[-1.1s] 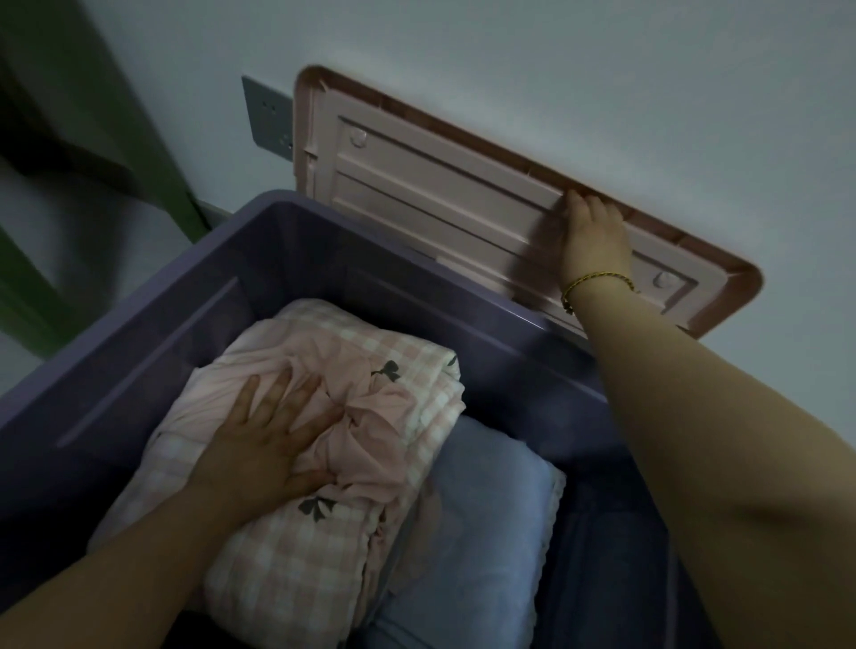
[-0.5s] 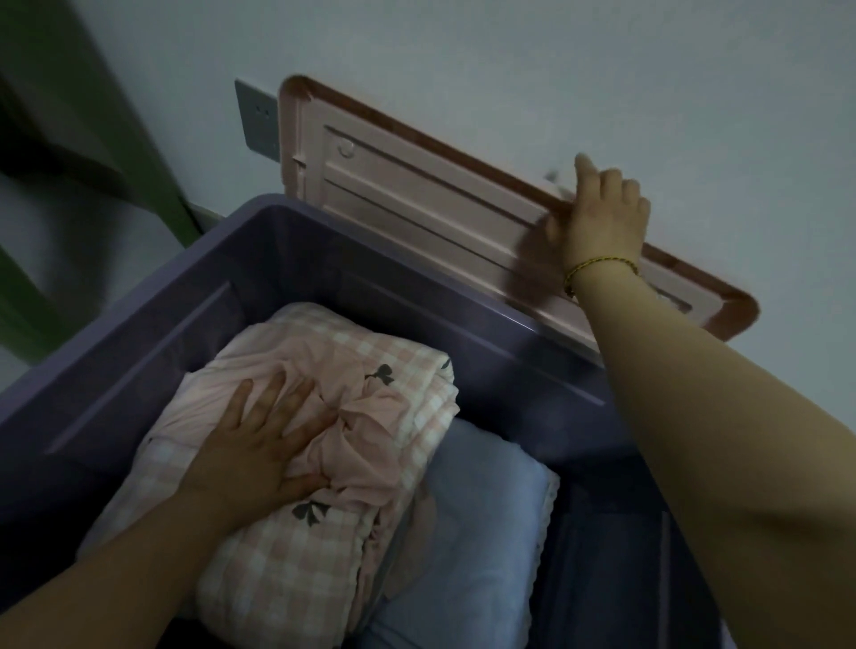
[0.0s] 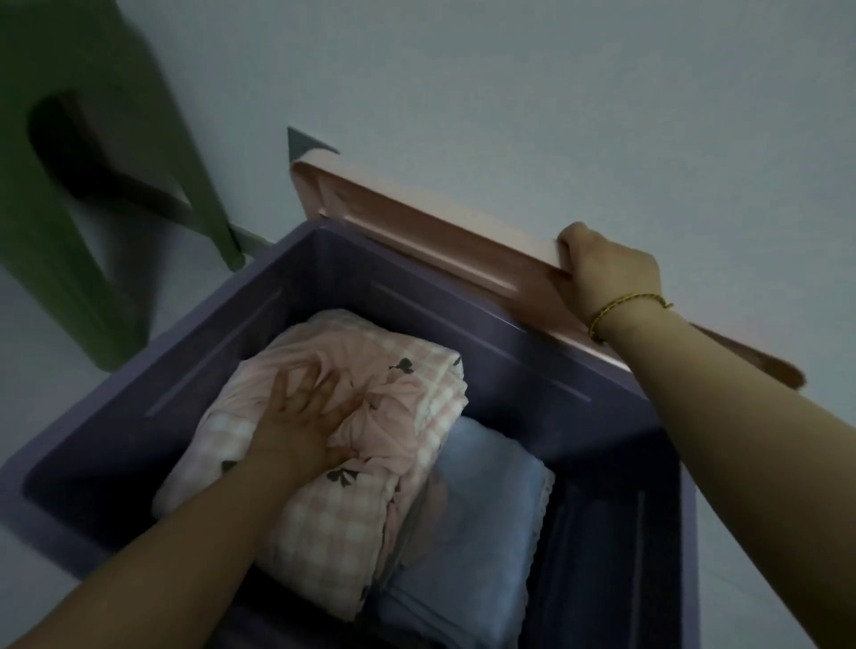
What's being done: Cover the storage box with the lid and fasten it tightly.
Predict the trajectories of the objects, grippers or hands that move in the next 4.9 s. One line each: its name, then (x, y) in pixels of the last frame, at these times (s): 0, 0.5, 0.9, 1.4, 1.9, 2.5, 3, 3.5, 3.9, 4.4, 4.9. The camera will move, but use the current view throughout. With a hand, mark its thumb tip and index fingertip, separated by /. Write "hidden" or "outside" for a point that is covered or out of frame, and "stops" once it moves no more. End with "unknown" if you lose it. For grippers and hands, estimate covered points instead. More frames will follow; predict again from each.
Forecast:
pink storage box lid: (515, 284) (529, 311) (519, 343) (452, 421) (441, 401) (429, 440) (426, 424) (427, 430) (418, 440) (400, 443) (412, 445)
left hand: (376, 448)/(365, 380) (326, 456)/(332, 411) (196, 199)/(181, 210) (233, 387)/(136, 366) (218, 415)/(137, 385) (206, 384)/(165, 312) (216, 377)/(184, 319) (120, 357)/(86, 371) (117, 372)/(90, 364) (509, 498)/(493, 440) (546, 503)/(494, 472)
right hand: (550, 264)/(563, 238) (589, 318)/(588, 323) (558, 378)/(556, 353) (457, 412)/(484, 379) (479, 369)/(486, 343) (456, 437)/(462, 402) (437, 442)/(437, 398) (439, 428)/(436, 394) (420, 468)/(422, 432) (544, 488)/(568, 446) (673, 560)/(691, 590)

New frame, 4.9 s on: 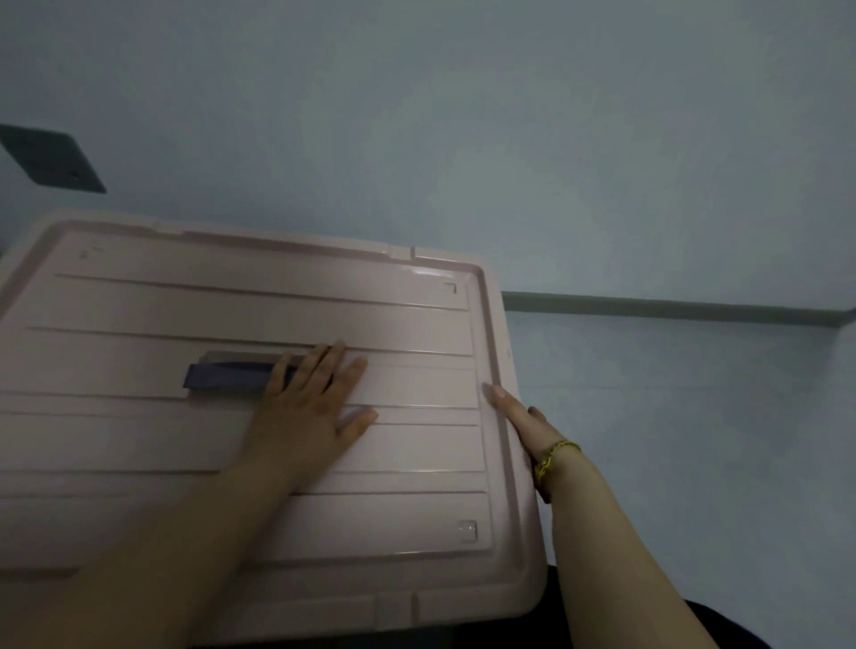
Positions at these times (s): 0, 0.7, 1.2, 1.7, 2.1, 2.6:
pink storage box lid: (247, 395) (249, 393) (242, 394) (269, 388) (236, 393) (234, 390)
purple box latch: hidden (521, 375) (523, 401) (474, 370) hidden hidden
left hand: (373, 389)/(345, 386) (375, 385)/(346, 377) (357, 388)/(338, 373) outside outside outside
right hand: (486, 387)/(526, 403) (498, 387)/(522, 397) (473, 371)/(500, 321) (82, 391)/(84, 332) (64, 394)/(81, 325) (64, 387)/(79, 323)

